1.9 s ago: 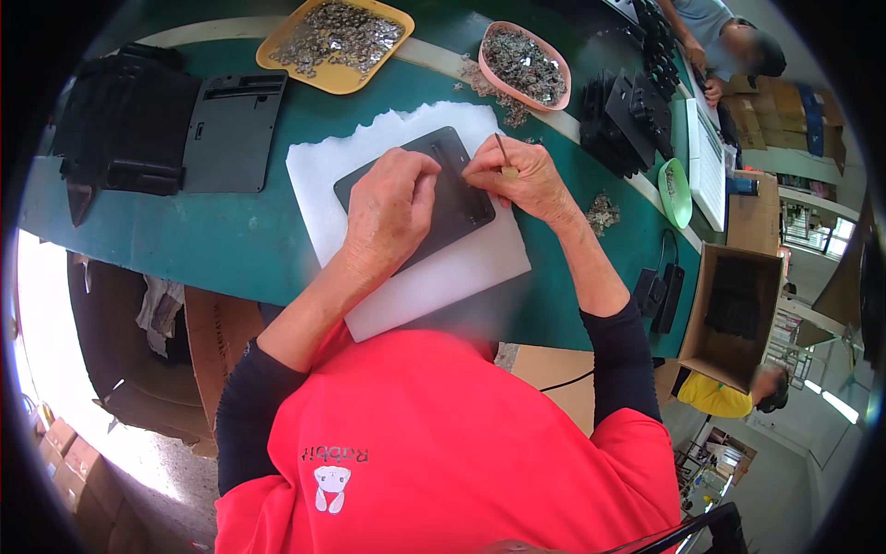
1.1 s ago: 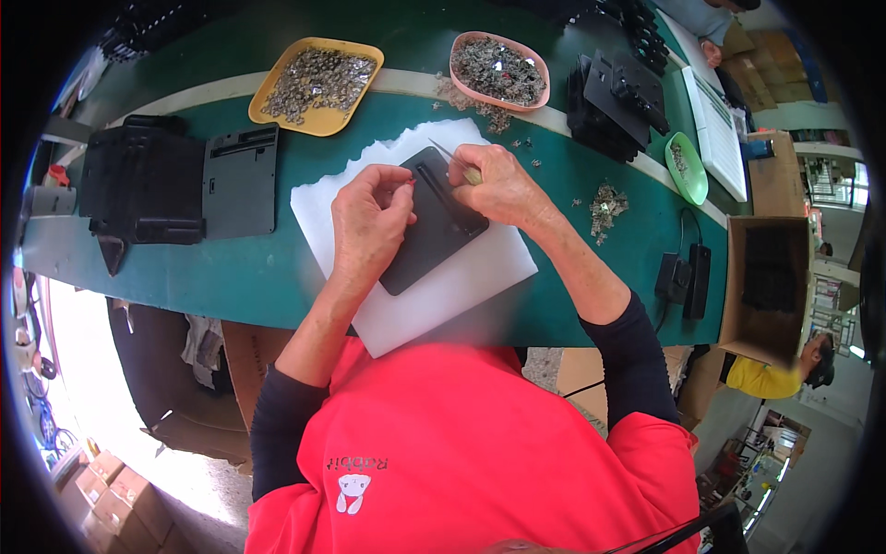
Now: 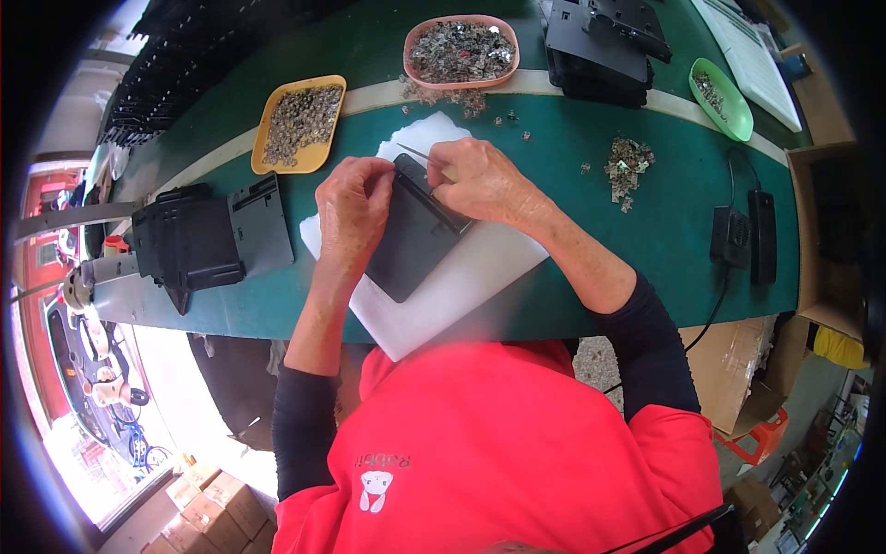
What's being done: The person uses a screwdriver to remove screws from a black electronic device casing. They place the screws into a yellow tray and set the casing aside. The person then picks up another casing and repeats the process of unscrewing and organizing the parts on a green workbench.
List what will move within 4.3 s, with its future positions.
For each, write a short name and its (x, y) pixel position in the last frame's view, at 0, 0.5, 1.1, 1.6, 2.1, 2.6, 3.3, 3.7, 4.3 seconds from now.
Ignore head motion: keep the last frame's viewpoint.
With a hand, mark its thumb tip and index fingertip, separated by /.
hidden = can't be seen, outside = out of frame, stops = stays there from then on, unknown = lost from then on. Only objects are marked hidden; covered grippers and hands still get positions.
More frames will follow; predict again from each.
black plastic casing panel: (408, 233) (415, 232) (421, 233) (429, 237) (424, 217) (443, 247) (445, 246) (447, 257) (434, 241)
small yellow-handled screwdriver: (444, 169) (438, 168) (446, 165) (451, 166) (474, 169) (466, 204) (458, 203) (448, 205) (425, 193)
left hand: (387, 176)/(388, 168) (391, 174)/(390, 172) (398, 175)/(394, 171) (427, 209)/(400, 171) (436, 212)/(402, 183) (436, 214)/(402, 189) (438, 216)/(404, 187) (442, 221)/(408, 189) (419, 206)/(387, 176)
right hand: (453, 188)/(444, 184) (448, 188)/(442, 184) (450, 186)/(442, 183) (448, 187)/(447, 178) (485, 184)/(481, 169) (502, 231)/(472, 199) (485, 232)/(466, 198) (462, 223)/(474, 228) (458, 213)/(443, 186)

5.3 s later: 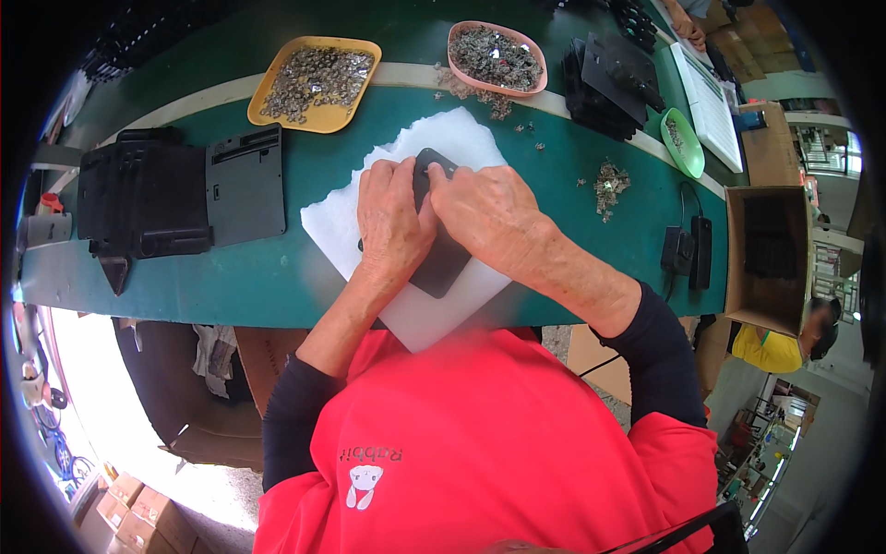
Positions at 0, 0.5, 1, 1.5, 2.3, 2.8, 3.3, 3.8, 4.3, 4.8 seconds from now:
black plastic casing panel: (440, 249) (431, 218) (425, 217) (433, 223) (433, 224) (433, 223) (440, 223) (441, 224) (435, 217) (420, 217)
small yellow-handled screwdriver: (447, 167) (449, 162) (478, 190) (470, 185) (467, 184) (469, 183) (472, 182) (472, 183) (473, 181) (502, 182)
left hand: (426, 193)/(411, 158) (416, 167)/(402, 156) (411, 159)/(397, 161) (415, 160)/(404, 157) (416, 161)/(408, 159) (415, 160)/(406, 156) (418, 162)/(408, 159) (418, 165)/(408, 159) (414, 157)/(405, 153) (399, 151)/(398, 143)
right hand: (454, 205)/(437, 178) (482, 185)/(461, 169) (512, 211)/(496, 201) (500, 208)/(484, 184) (504, 210)/(480, 180) (504, 205)/(481, 185) (508, 187)/(479, 182) (505, 187)/(484, 186) (504, 183)/(494, 182) (492, 192)/(489, 195)

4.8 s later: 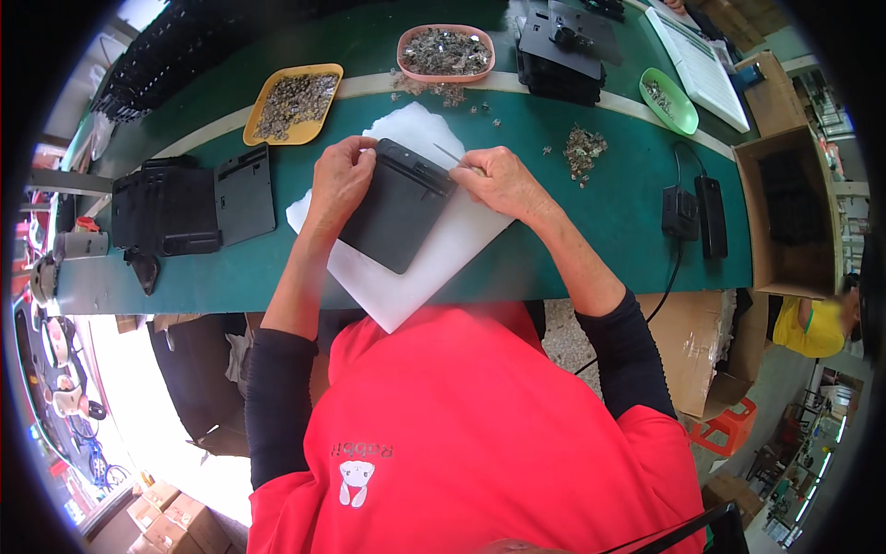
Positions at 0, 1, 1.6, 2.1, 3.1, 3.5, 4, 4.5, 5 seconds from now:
black plastic casing panel: (396, 208) (393, 194) (370, 189) stops
small yellow-handled screwdriver: (468, 165) (480, 170) (487, 151) (445, 203) (444, 209) (443, 214) (453, 186) (447, 212) (440, 213)
left hand: (369, 152)/(372, 146) (351, 148)/(361, 139) (407, 224)/(414, 210) (419, 226)/(408, 198) (419, 219)/(414, 213) (418, 222)/(412, 215) (427, 217)/(413, 203) (420, 217)/(411, 202) (417, 217)/(414, 205)
right hand: (457, 175)/(460, 180) (462, 165)/(471, 182) (473, 163)/(475, 178) (457, 203)/(457, 202) (472, 211)/(471, 211) (470, 217)/(466, 216) (464, 196)/(470, 195) (466, 219)/(468, 219) (454, 225)/(457, 221)

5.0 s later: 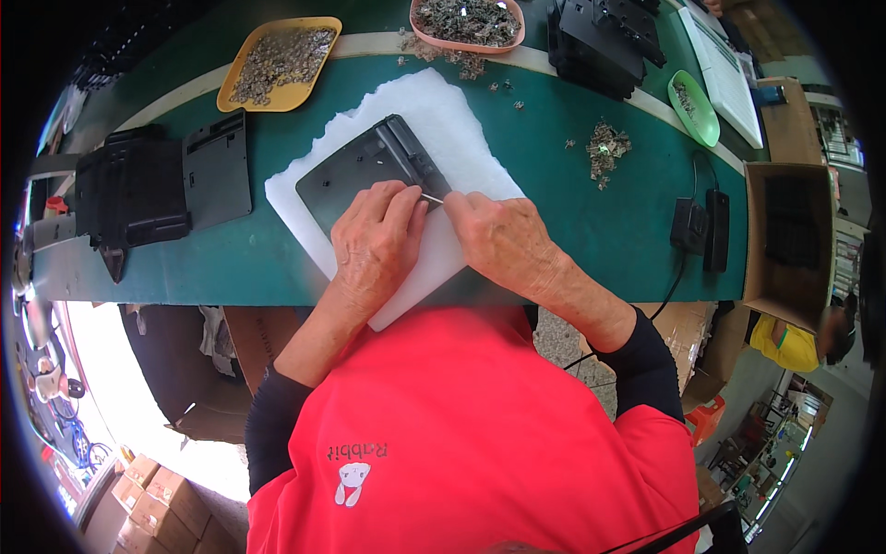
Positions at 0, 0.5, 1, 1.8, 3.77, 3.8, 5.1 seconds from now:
black plastic casing panel: (368, 172) (367, 175) (363, 172) (363, 182) (364, 185) (366, 185) (383, 150)
small yellow-handled screwdriver: (443, 202) (437, 202) (448, 169) (490, 134) (400, 111) (399, 117) (486, 164)
left hand: (416, 206)/(416, 192) (415, 210)/(418, 198) (423, 200)/(409, 166) (433, 213)/(421, 167) (438, 208)/(422, 163) (439, 208)/(423, 164) (252, 117)/(274, 111)
right hand: (458, 217)/(461, 212) (460, 220)/(460, 216) (467, 180)/(472, 182) (473, 143)/(468, 125) (376, 124)/(399, 116) (375, 131)/(396, 121) (442, 171)/(441, 171)

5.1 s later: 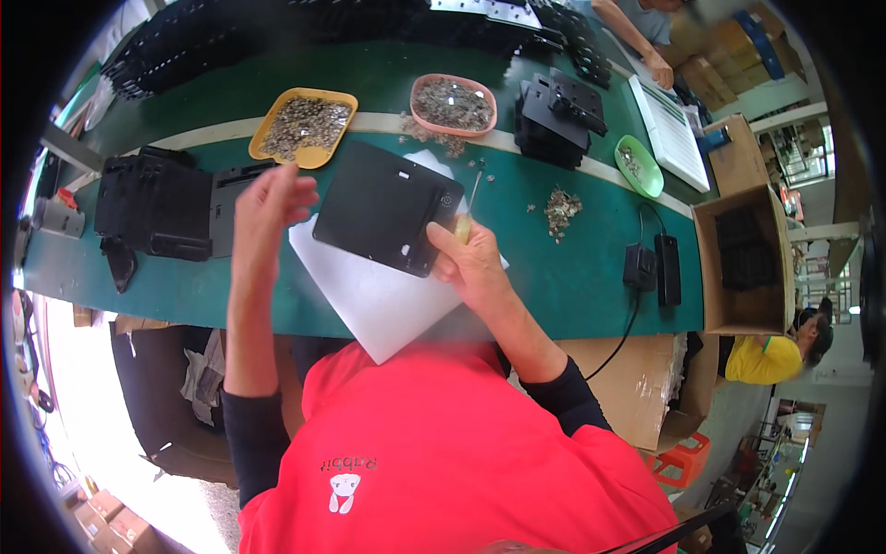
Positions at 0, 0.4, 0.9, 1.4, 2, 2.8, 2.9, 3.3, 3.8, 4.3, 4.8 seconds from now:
black plastic casing panel: (388, 208) (389, 199) (391, 214) (393, 219) (392, 217) (407, 216) (407, 216) (401, 214) (403, 224) (396, 217) (379, 204)
small yellow-handled screwdriver: (465, 222) (452, 249) (463, 248) (453, 253) (454, 252) (479, 252) (478, 252) (471, 249) (477, 258) (465, 254) (448, 232)
left hand: (291, 165)/(302, 166) (370, 214)/(378, 206) (369, 223)/(377, 210) (372, 228)/(376, 210) (372, 228)/(377, 213) (388, 226)/(388, 209) (386, 226)/(385, 211) (382, 224)/(383, 210) (367, 242)/(385, 216) (361, 233)/(366, 201) (347, 228)/(351, 202)
right hand: (432, 227)/(431, 227) (426, 248)/(421, 260) (436, 255)/(431, 241) (424, 254)/(424, 243) (425, 253)/(425, 248) (449, 255)/(447, 234) (450, 255)/(446, 235) (450, 255)/(438, 234) (448, 260)/(447, 239) (433, 259)/(433, 239) (420, 242)/(417, 217)

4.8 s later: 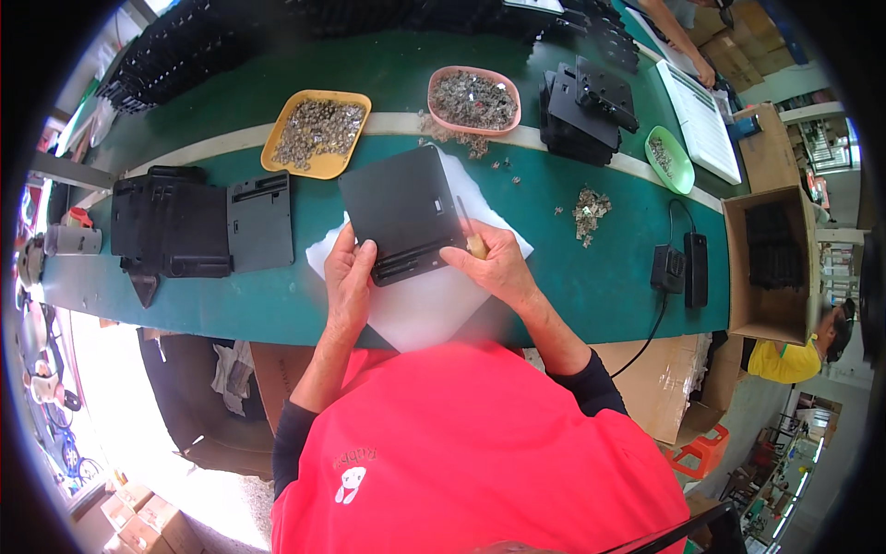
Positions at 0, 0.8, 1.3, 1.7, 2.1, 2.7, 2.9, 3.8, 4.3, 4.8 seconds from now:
black plastic casing panel: (403, 213) (393, 224) (393, 224) (394, 225) (395, 224) (416, 226) (401, 216) (572, 130) (637, 76) (532, 247)
small yellow-handled screwdriver: (475, 241) (457, 244) (467, 234) (468, 234) (473, 249) (478, 247) (476, 244) (621, 199) (694, 137) hidden
left hand: (371, 241)/(374, 210) (354, 229)/(347, 206) (351, 228)/(349, 206) (353, 227)/(351, 206) (357, 229)/(353, 210) (372, 239)/(371, 222) (351, 227)/(354, 212) (405, 245)/(404, 232) (414, 240)/(411, 211) (506, 218)/(493, 215)
right hand: (446, 252)/(443, 225) (440, 258)/(445, 240) (446, 249)/(447, 235) (448, 248)/(449, 235) (443, 263)/(458, 232) (454, 267)/(465, 248) (452, 257)/(449, 247) (615, 174)/(617, 184) (681, 108)/(675, 113) (601, 146)/(598, 143)

